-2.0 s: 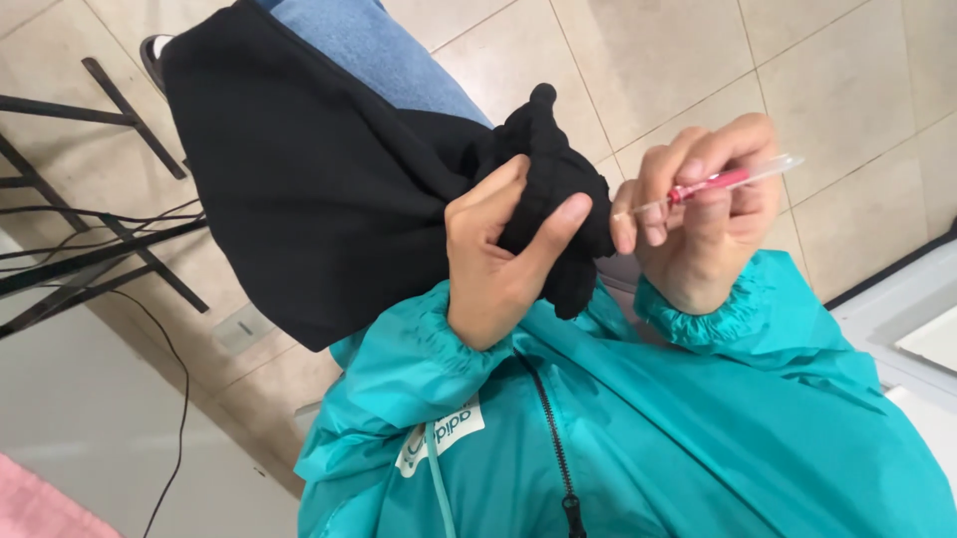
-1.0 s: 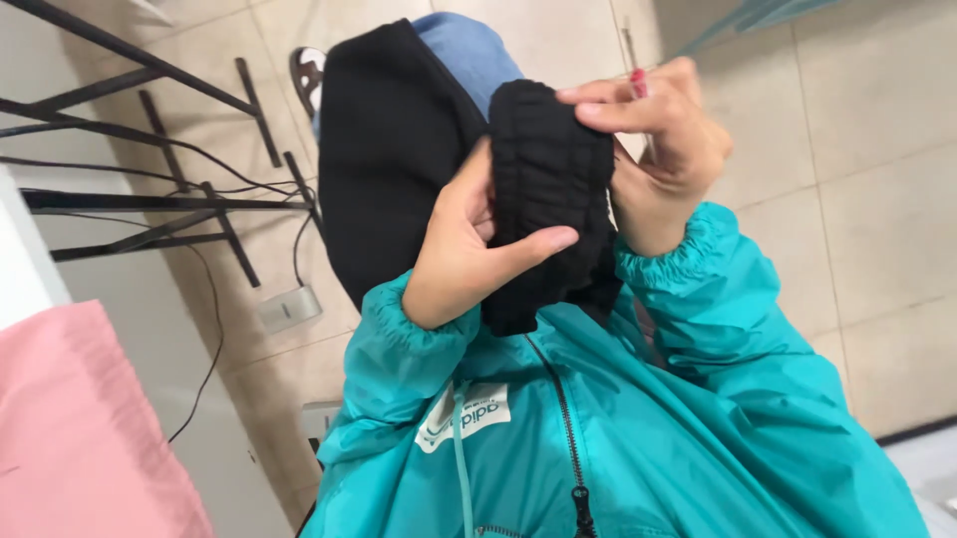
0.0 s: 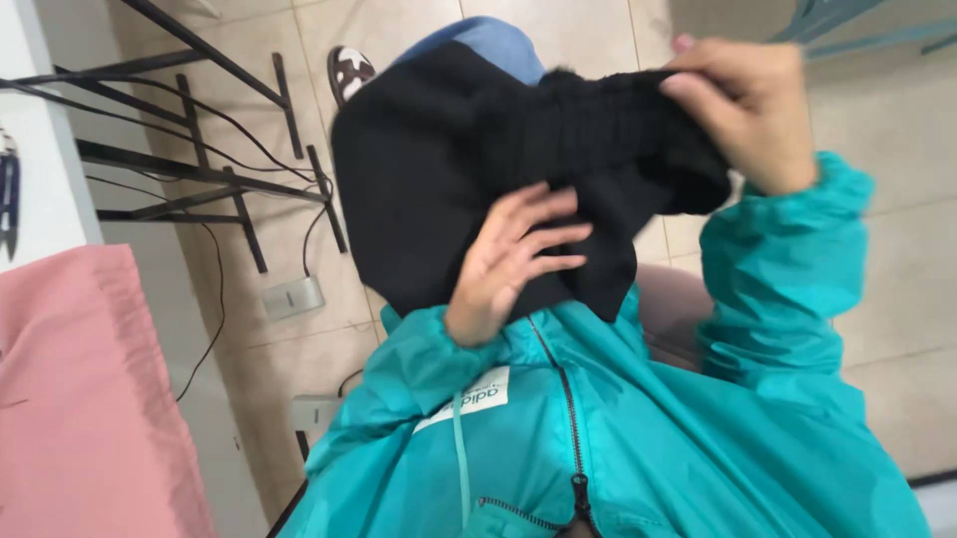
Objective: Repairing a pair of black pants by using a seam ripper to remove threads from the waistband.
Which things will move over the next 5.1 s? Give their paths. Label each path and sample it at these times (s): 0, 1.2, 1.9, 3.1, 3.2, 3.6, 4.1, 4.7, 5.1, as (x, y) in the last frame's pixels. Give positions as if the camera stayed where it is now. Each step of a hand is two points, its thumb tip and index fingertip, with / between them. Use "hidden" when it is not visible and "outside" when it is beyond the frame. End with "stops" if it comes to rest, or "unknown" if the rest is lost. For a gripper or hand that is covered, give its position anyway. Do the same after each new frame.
black pants: (501, 172) (495, 132) (574, 213) (530, 186) (524, 164) (509, 158) (483, 116) (463, 123) (461, 124)
seam ripper with red and clear handle: (685, 48) (623, 76) (885, 110) (665, 73) (771, 80) (625, 159) (619, 179) (610, 192) (608, 191)
left hand: (502, 256)/(508, 181) (568, 189)/(550, 161) (634, 161)/(663, 65) (559, 162)/(533, 146) (556, 162)/(531, 151) (557, 138)/(545, 140) (554, 128)/(543, 139) (562, 139)/(537, 109) (558, 136)/(535, 119)
right hand: (685, 88)/(688, 83) (594, 125)/(595, 74) outside/(883, 165) (642, 60)/(646, 67) (742, 72)/(754, 59) (660, 164)/(634, 159) (615, 178)/(636, 169) (604, 187)/(623, 178) (601, 185)/(621, 179)

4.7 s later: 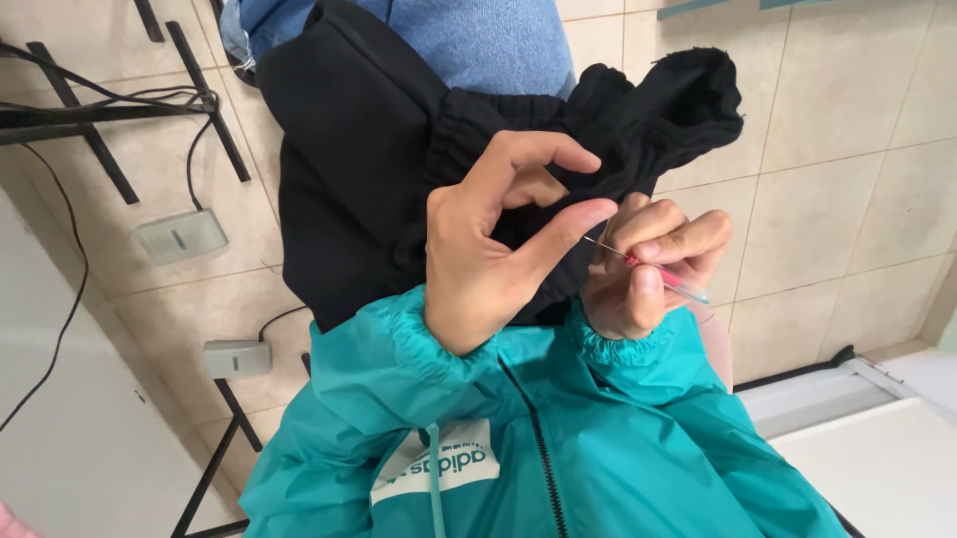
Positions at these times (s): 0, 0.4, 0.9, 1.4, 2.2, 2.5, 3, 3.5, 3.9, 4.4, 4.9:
seam ripper with red and clear handle: (643, 267) (640, 266) (637, 268) (634, 267) (634, 267) (631, 267) (627, 265) (617, 264) (610, 262) (602, 266) (608, 248)
left hand: (603, 208)/(576, 160) (599, 203)/(570, 175) (595, 196)/(567, 171) (598, 194)/(568, 175) (592, 194)/(566, 173) (590, 194)/(564, 174) (582, 188)/(568, 177) (571, 177)/(568, 171) (569, 175)/(565, 169) stops
right hand: (640, 266)/(659, 246) (637, 263)/(657, 248) (634, 267)/(656, 252) (629, 263)/(652, 252) (633, 270)/(651, 252) (626, 264)/(647, 252) (628, 267)/(645, 252) (614, 269)/(636, 248) (597, 270)/(629, 254) (585, 277)/(623, 264) (598, 252)/(626, 234)

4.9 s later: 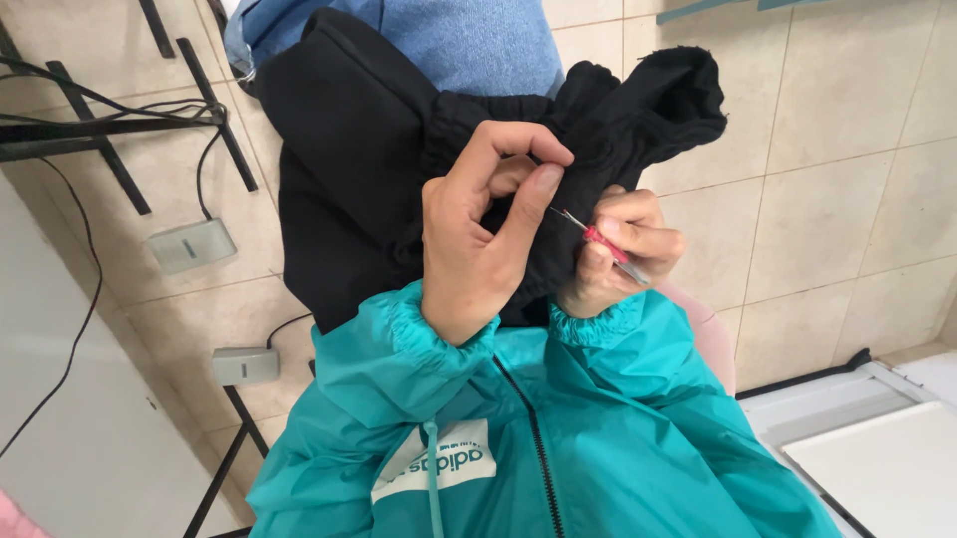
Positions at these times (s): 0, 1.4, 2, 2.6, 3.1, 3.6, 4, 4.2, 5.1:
black pants: (449, 152) (451, 163) (444, 198) (503, 236) (509, 239) (517, 234) (514, 235) (513, 236) (497, 244)
seam ripper with red and clear handle: (601, 242) (619, 230) (655, 242) (689, 234) (714, 230) (718, 222) (727, 222) (716, 215) (784, 377)
left hand: (552, 166)/(552, 163) (578, 243)/(531, 181) (545, 223)/(532, 184) (543, 325)/(568, 296) (593, 362)/(567, 308) (603, 330)/(588, 301) (603, 338)/(562, 331) (603, 342)/(568, 331) (611, 329)/(593, 303)
right hand: (591, 246)/(620, 228) (605, 253)/(635, 233) (575, 246)/(590, 231) (630, 295)/(639, 261) (650, 253)/(664, 244) (657, 245)/(664, 239) (667, 247)/(673, 247) (663, 236)/(668, 240) (639, 334)/(676, 341)

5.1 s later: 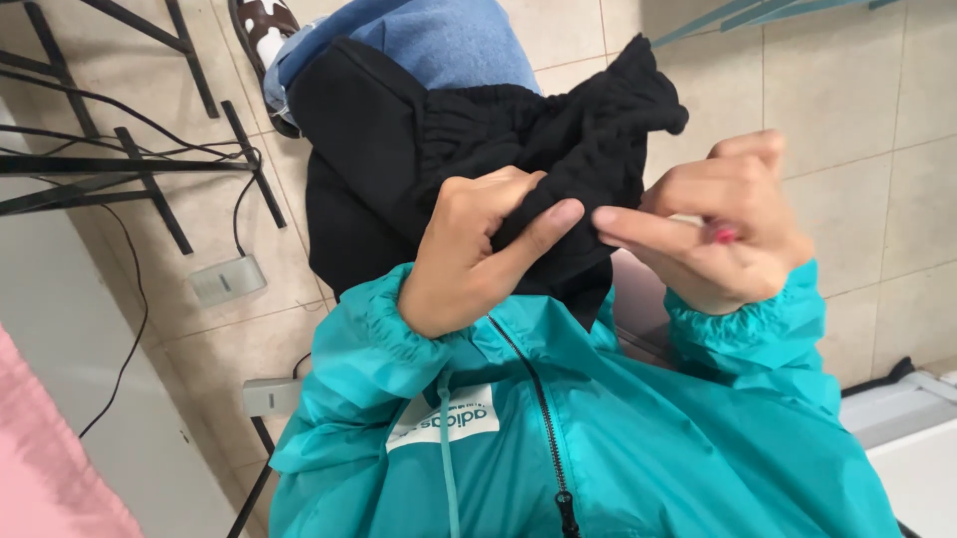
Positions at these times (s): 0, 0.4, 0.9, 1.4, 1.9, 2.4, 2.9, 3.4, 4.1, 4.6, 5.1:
black pants: (478, 158) (477, 160) (485, 163) (529, 180) (532, 172) (521, 168) (511, 164) (510, 158) (482, 169) (472, 168) (540, 204)
seam ripper with red and clear handle: (721, 233) (701, 219) (708, 96) (836, 67) (763, 109) (717, 71) (876, 145) (744, 259) (704, 254) (702, 251) (688, 97)
left hand: (575, 216)/(562, 206) (583, 211)/(566, 207) (573, 230)/(553, 210) (522, 233)/(497, 229) (650, 266)/(623, 212) (658, 265)/(662, 217) (663, 201)/(658, 173) (672, 184)/(664, 178) (657, 181)/(667, 169) (661, 168)/(653, 169) (553, 246)/(600, 220)
right hand: (608, 236)/(624, 210) (602, 211)/(603, 209) (651, 143)/(679, 64) (786, 102)/(764, 110) (669, 174)/(701, 149) (668, 125)/(658, 123) (918, 193)/(904, 85) (745, 245)/(744, 225) (694, 242)/(708, 232) (696, 237)/(707, 232) (692, 182)/(638, 76)

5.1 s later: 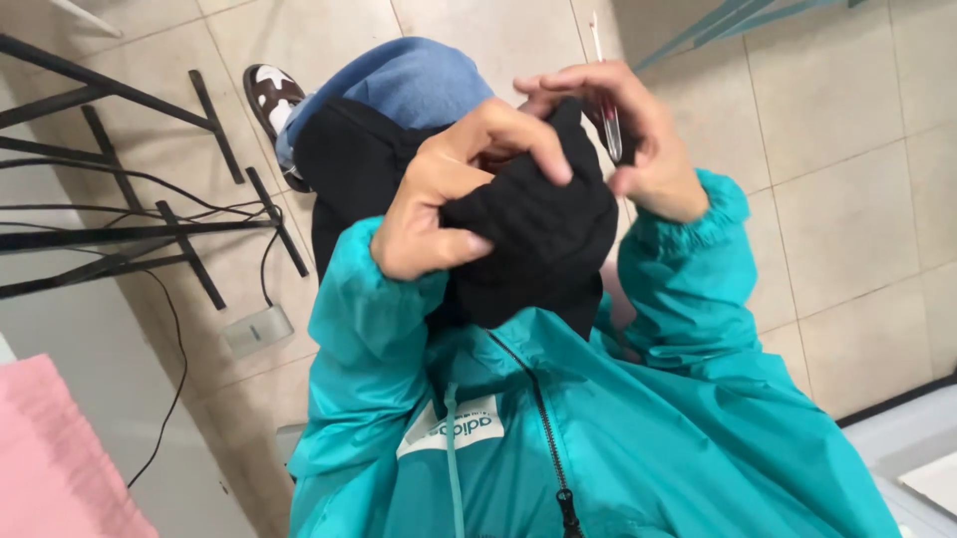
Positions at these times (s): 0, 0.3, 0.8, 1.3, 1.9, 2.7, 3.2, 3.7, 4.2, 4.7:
black pants: (486, 209) (502, 198) (487, 212) (485, 210) (477, 204) (484, 190) (481, 191) stops
seam ripper with red and clear handle: (606, 97) (729, 31) (681, 99) (691, 68) (595, 102) (725, 264) (712, 260) stops
left hand: (494, 244)/(540, 216) (463, 237)/(513, 207) (600, 259)/(548, 195) (598, 261)/(592, 227) (607, 236)/(617, 216) (626, 226)/(630, 203) (631, 229)/(628, 204) (629, 230)/(632, 206) (629, 229)/(632, 205) (621, 226)/(627, 206)
right hand: (617, 172)/(566, 85) (713, 100)/(697, 95) (626, 152)/(638, 148) (653, 118)/(651, 128) (573, 123)/(573, 138) (767, 261)/(733, 242) (743, 259)/(723, 241) (739, 260)/(720, 238) (735, 258)/(717, 241) (742, 266)/(722, 240)

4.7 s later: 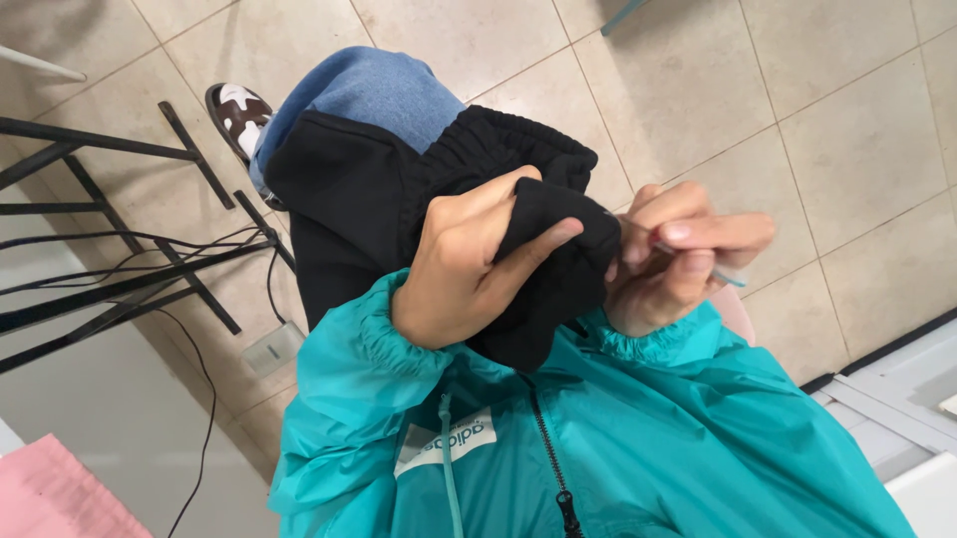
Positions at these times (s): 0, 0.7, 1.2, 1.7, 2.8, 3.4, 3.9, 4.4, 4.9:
black pants: (419, 214) (466, 229) (461, 234) (458, 227) (442, 221) (445, 214) (429, 203) (440, 203) (436, 200)
seam ripper with red and clear handle: (673, 250) (684, 45) (590, 93) (564, 86) (695, 76) (681, 102) (640, 155) (677, 104) (698, 55)
left hand: (573, 229)/(575, 208) (405, 241)/(439, 216) (512, 263)/(474, 147) (525, 263)/(540, 219) (360, 285)/(368, 271) (383, 263)/(380, 241) (506, 222)/(517, 208) (404, 214)/(373, 175) (263, 255)/(271, 196)
right hand: (706, 255)/(688, 228) (697, 90)/(673, 106) (556, 145)/(581, 152) (536, 148)/(558, 145) (680, 52)/(655, 100) (665, 94)/(657, 137) (577, 165)/(599, 182) (630, 129)/(644, 149) (670, 93)/(675, 109)

